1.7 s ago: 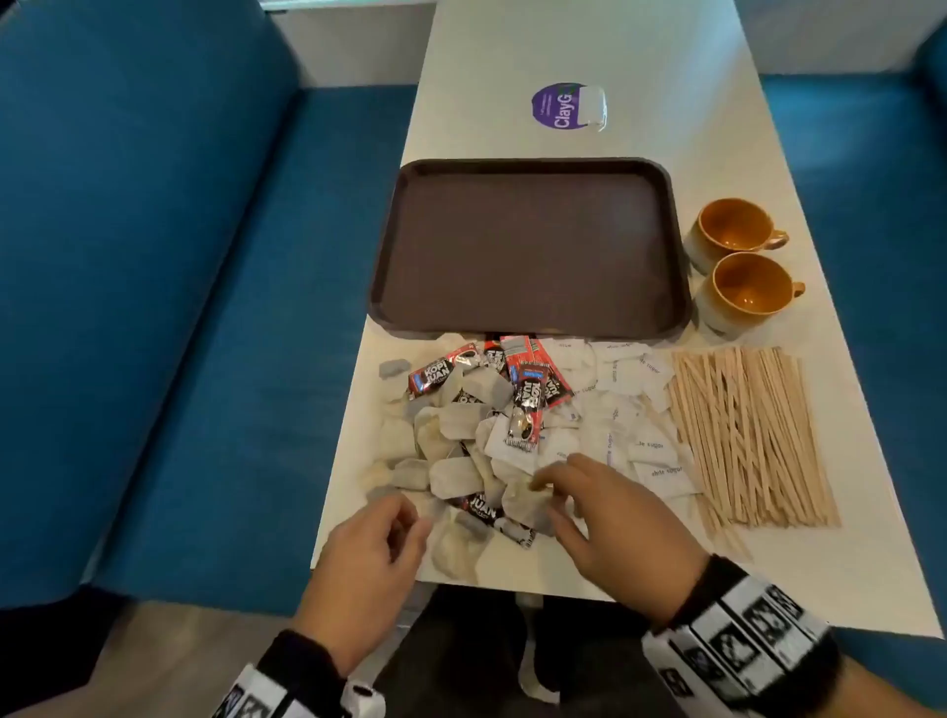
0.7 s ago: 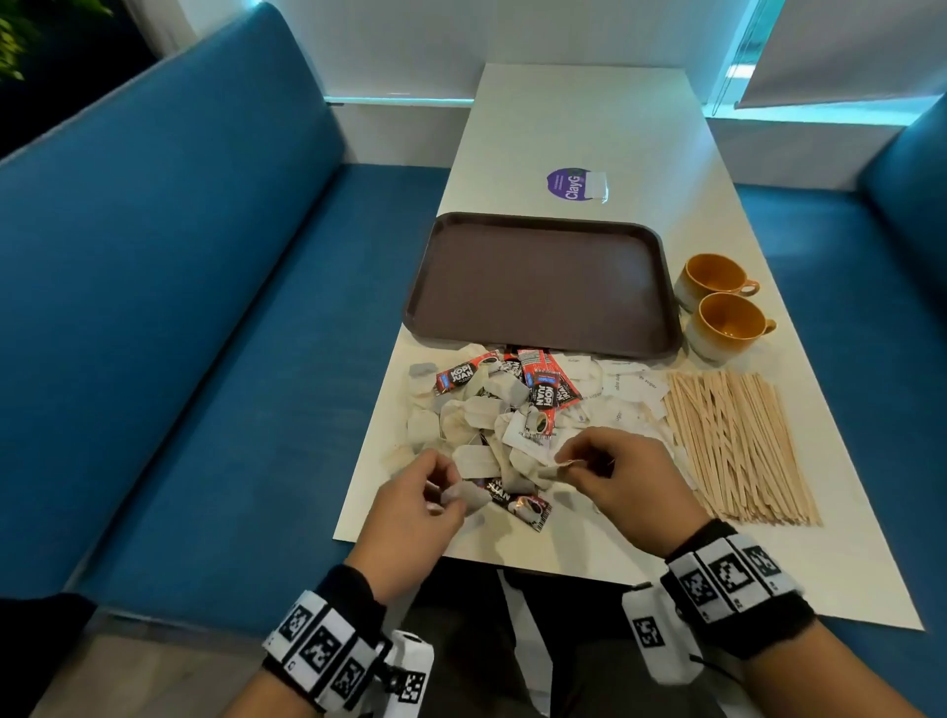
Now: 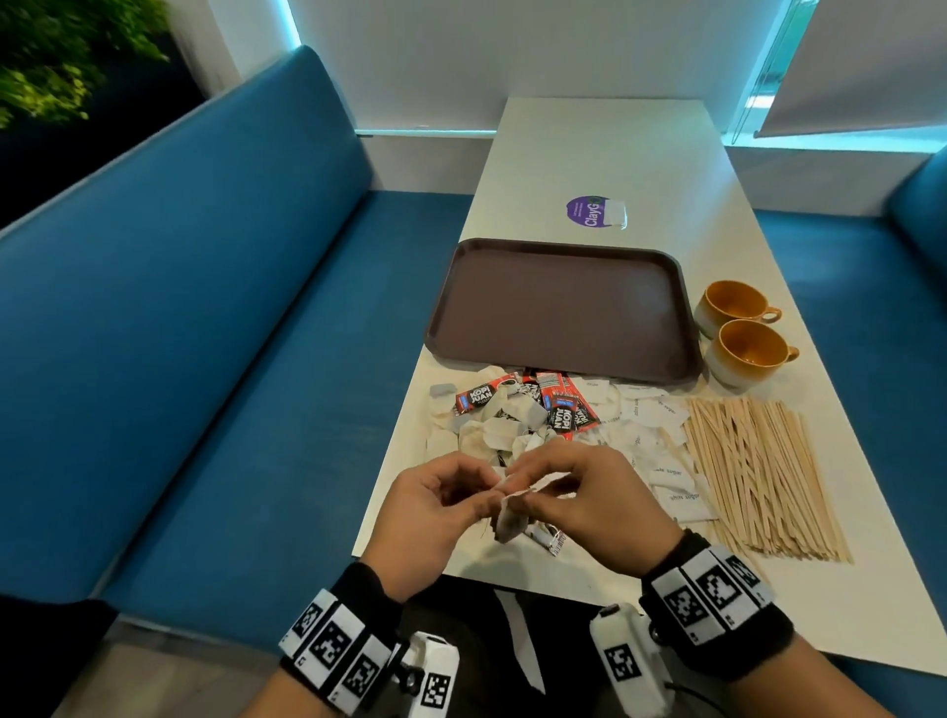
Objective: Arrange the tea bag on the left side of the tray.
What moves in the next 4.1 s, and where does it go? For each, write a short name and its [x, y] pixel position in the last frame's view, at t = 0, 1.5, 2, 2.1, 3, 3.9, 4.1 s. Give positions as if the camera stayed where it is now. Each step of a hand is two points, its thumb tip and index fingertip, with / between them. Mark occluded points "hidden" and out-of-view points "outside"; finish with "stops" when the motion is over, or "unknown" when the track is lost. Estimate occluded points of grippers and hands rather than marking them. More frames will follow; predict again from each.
bunch of tea bags: [509, 515] [431, 465] [396, 446] [390, 448] [431, 475] [480, 477] [483, 472]
left hand: [501, 498]/[501, 485] [463, 472]/[454, 471] [434, 440]/[429, 441] [434, 443]/[425, 446] [460, 457]/[461, 444] [509, 470]/[522, 456] [518, 494]/[526, 466]
right hand: [516, 501]/[510, 493] [484, 454]/[496, 430] [476, 451]/[489, 424] [481, 438]/[490, 422] [537, 394]/[538, 396] [499, 429]/[514, 429] [505, 421]/[518, 422]

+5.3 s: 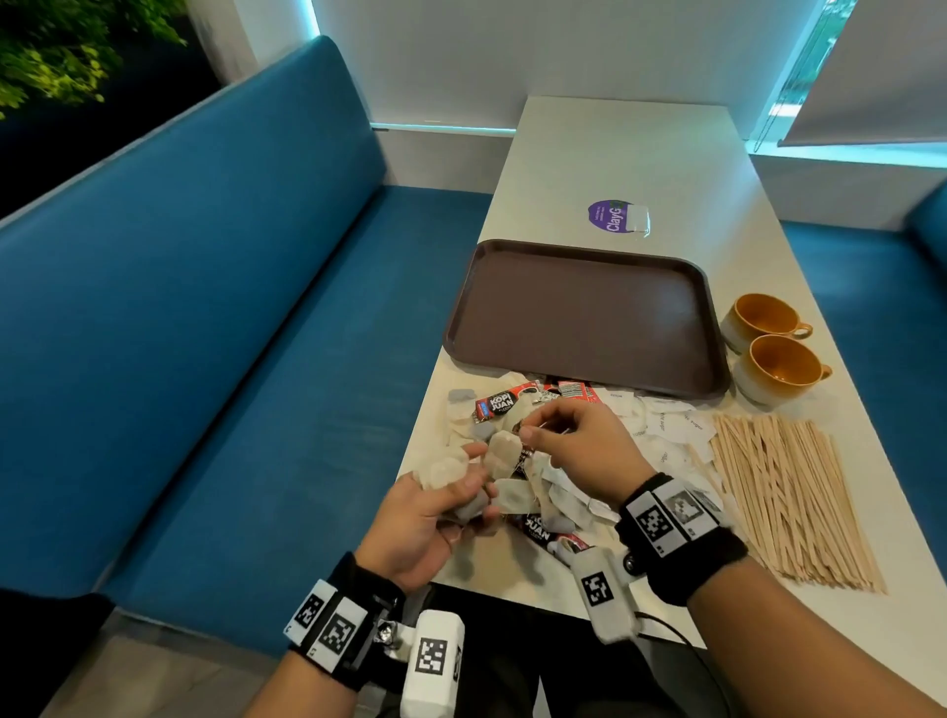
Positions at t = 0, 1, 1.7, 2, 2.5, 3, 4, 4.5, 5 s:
bunch of tea bags: [450, 480] [454, 465] [414, 457] [413, 429] [436, 444] [439, 432] [477, 471] [419, 464] [398, 477]
left hand: [483, 479]/[487, 448] [409, 413]/[475, 434] [456, 478]/[451, 464] [443, 438]/[436, 440] [471, 465]/[454, 461] [477, 443]/[468, 443] [473, 425]/[512, 431] [458, 484]/[460, 439] [437, 478]/[434, 462]
right hand: [523, 430]/[527, 431] [488, 443]/[497, 419] [519, 411]/[535, 408] [508, 403]/[533, 419] [541, 410]/[549, 413] [509, 453]/[514, 448] [489, 456]/[488, 447] [512, 436]/[516, 431] [504, 499]/[506, 491]

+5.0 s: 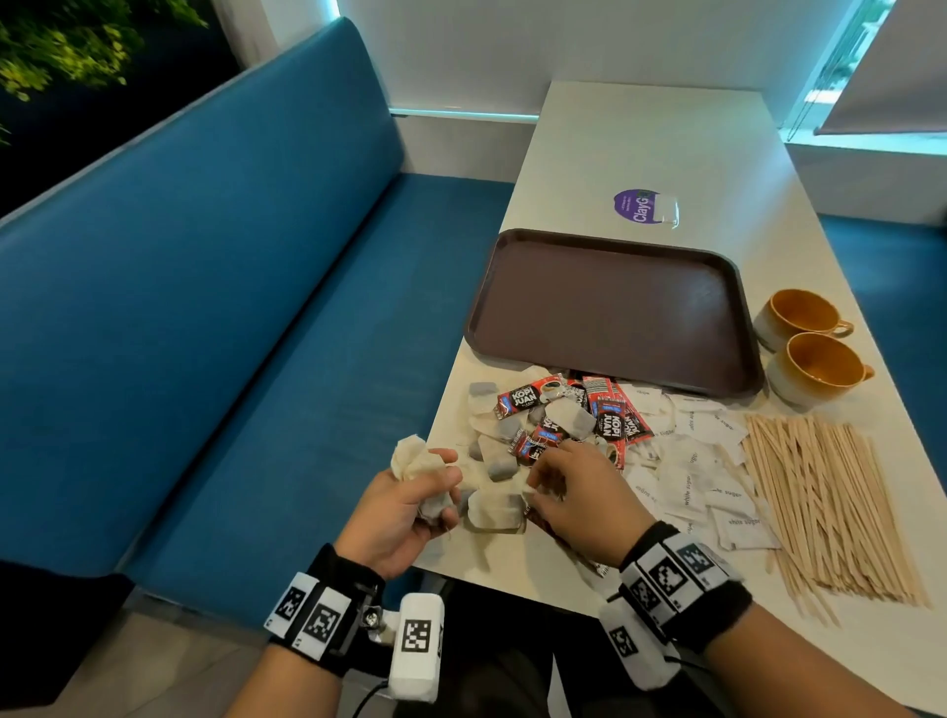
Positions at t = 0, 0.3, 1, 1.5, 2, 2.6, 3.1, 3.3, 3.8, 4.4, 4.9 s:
bunch of tea bags: [420, 471] [427, 474] [400, 483] [472, 494] [469, 487] [398, 476] [396, 477] [396, 479] [398, 483] [404, 483] [454, 483]
left hand: [460, 473]/[457, 456] [458, 464]/[463, 460] [428, 470]/[432, 465] [454, 439]/[501, 453] [500, 495]/[507, 463] [443, 491]/[433, 454] [431, 469]/[426, 460] [433, 473]/[432, 464] [435, 479]/[432, 467] [437, 461]/[438, 466] [487, 485]/[495, 464]
right hand: [528, 497]/[530, 488] [555, 436]/[557, 439] [503, 499]/[479, 484] [502, 489]/[493, 453] [490, 488]/[489, 458] [470, 443]/[492, 422] [511, 422]/[509, 422] [525, 419]/[523, 400] [513, 468]/[502, 430] [517, 465]/[508, 431] [474, 490]/[470, 458]

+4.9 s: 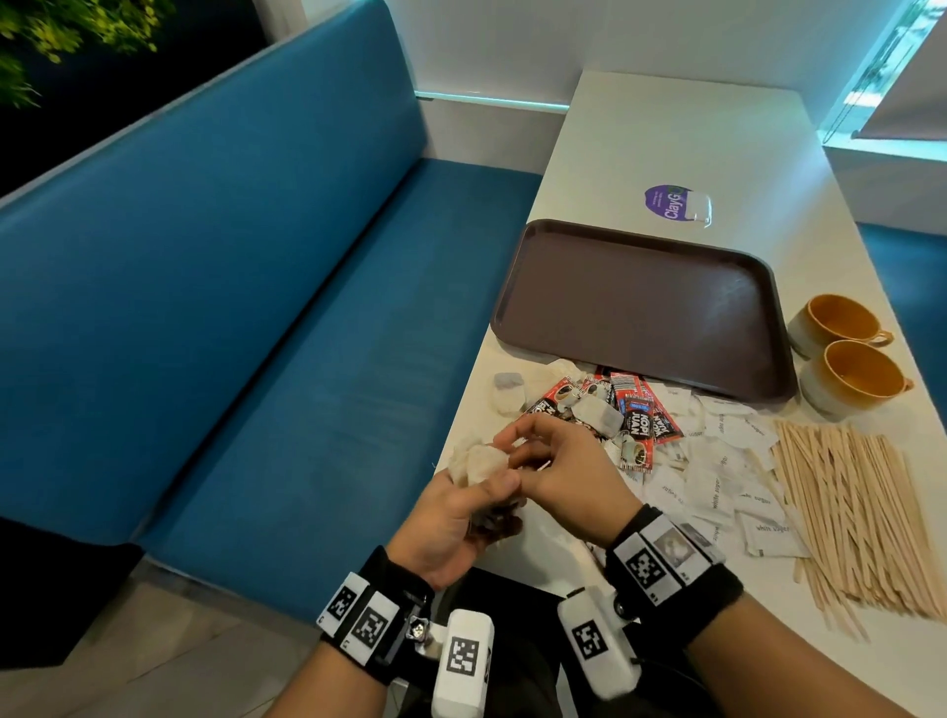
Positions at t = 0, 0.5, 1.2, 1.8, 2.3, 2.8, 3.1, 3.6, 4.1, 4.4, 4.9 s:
bunch of tea bags: [482, 474] [401, 474] [403, 452] [468, 485] [415, 482] [400, 485] [411, 483] [482, 491] [437, 475] [443, 481] [447, 479]
left hand: [519, 478]/[524, 456] [449, 487]/[436, 448] [446, 469]/[440, 421] [440, 430]/[497, 455] [451, 491]/[456, 462] [439, 497]/[437, 460] [445, 480]/[444, 458] [481, 437]/[518, 453] [473, 473]/[474, 462] [481, 484]/[478, 461] [485, 485]/[483, 455]
right hand: [502, 482]/[499, 449] [478, 477]/[485, 445] [503, 480]/[494, 475] [489, 472]/[488, 472] [486, 442]/[488, 438] [482, 484]/[475, 477] [488, 471]/[486, 449] [496, 479]/[498, 458] [550, 530]/[535, 506] [536, 506]/[532, 508] [556, 520]/[543, 517]

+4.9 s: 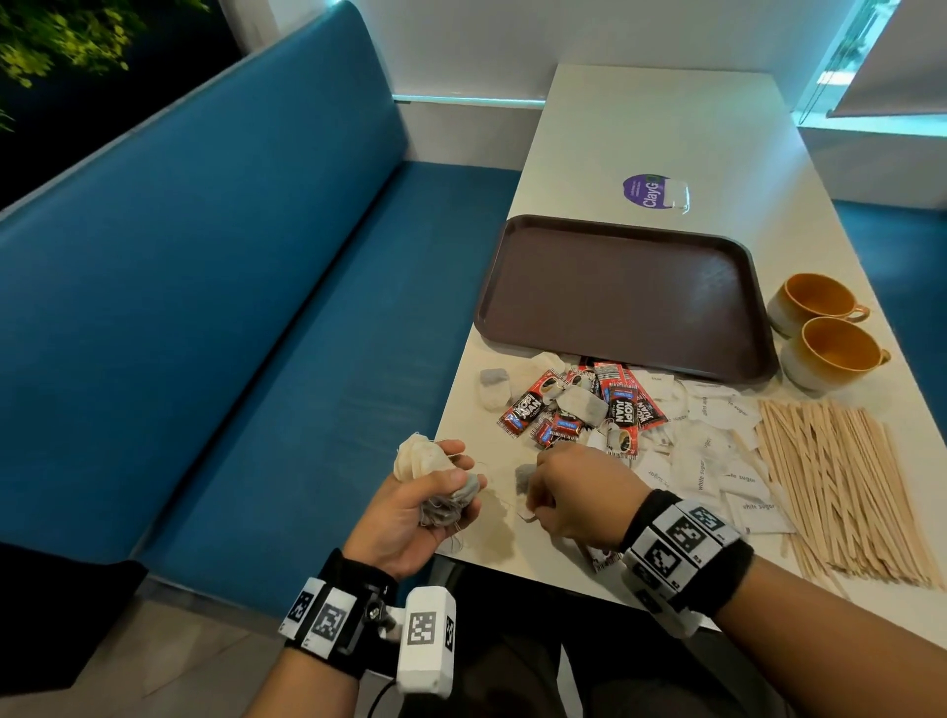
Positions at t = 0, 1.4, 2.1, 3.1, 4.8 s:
bunch of tea bags: [434, 475] [434, 461] [506, 475] [492, 467] [466, 398]
pale tea bag: [582, 404] hidden hidden [584, 395] [525, 255]
left hand: [470, 479]/[468, 450] [457, 443]/[461, 436] [487, 411]/[539, 425] [517, 435]/[509, 428] [469, 367]/[461, 376]
right hand: [544, 510]/[532, 508] [484, 399]/[495, 404] [516, 438]/[506, 431] [584, 392]/[586, 390] [530, 242]/[532, 247]

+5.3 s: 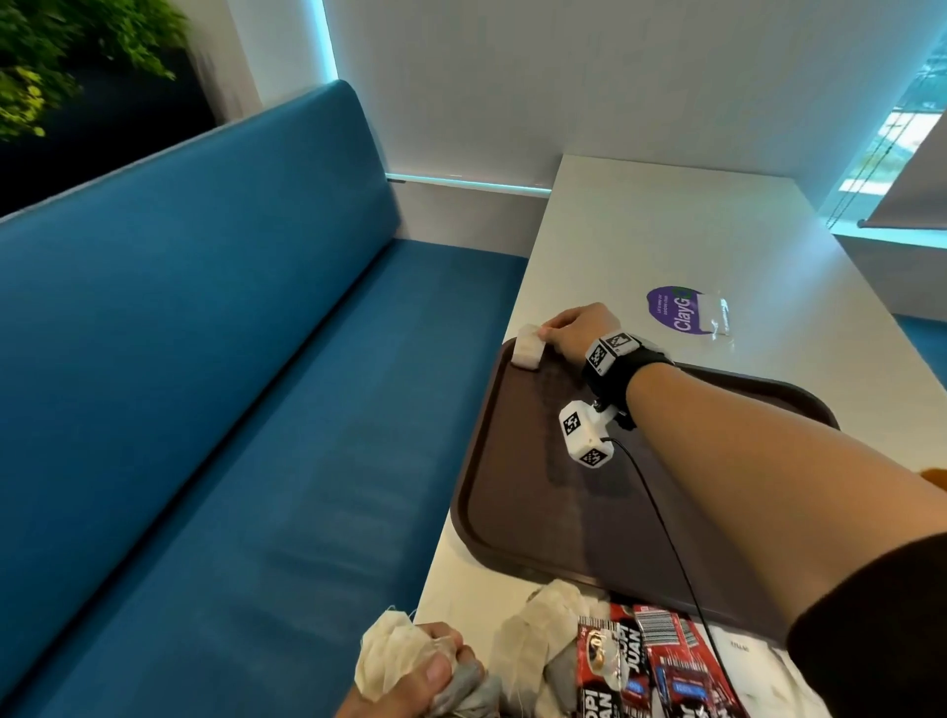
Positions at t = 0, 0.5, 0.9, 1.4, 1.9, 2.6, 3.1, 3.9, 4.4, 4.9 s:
bunch of tea bags: outside outside outside outside outside outside [435, 710] [411, 651] [416, 649] [401, 679]
pale tea bag: [529, 381] [530, 353] [530, 353] [530, 353] [530, 353] [530, 353] [530, 353] [530, 353] hidden hidden
pale tea bag: hidden hidden hidden hidden outside outside [541, 579] [519, 382] [525, 360] [528, 364]

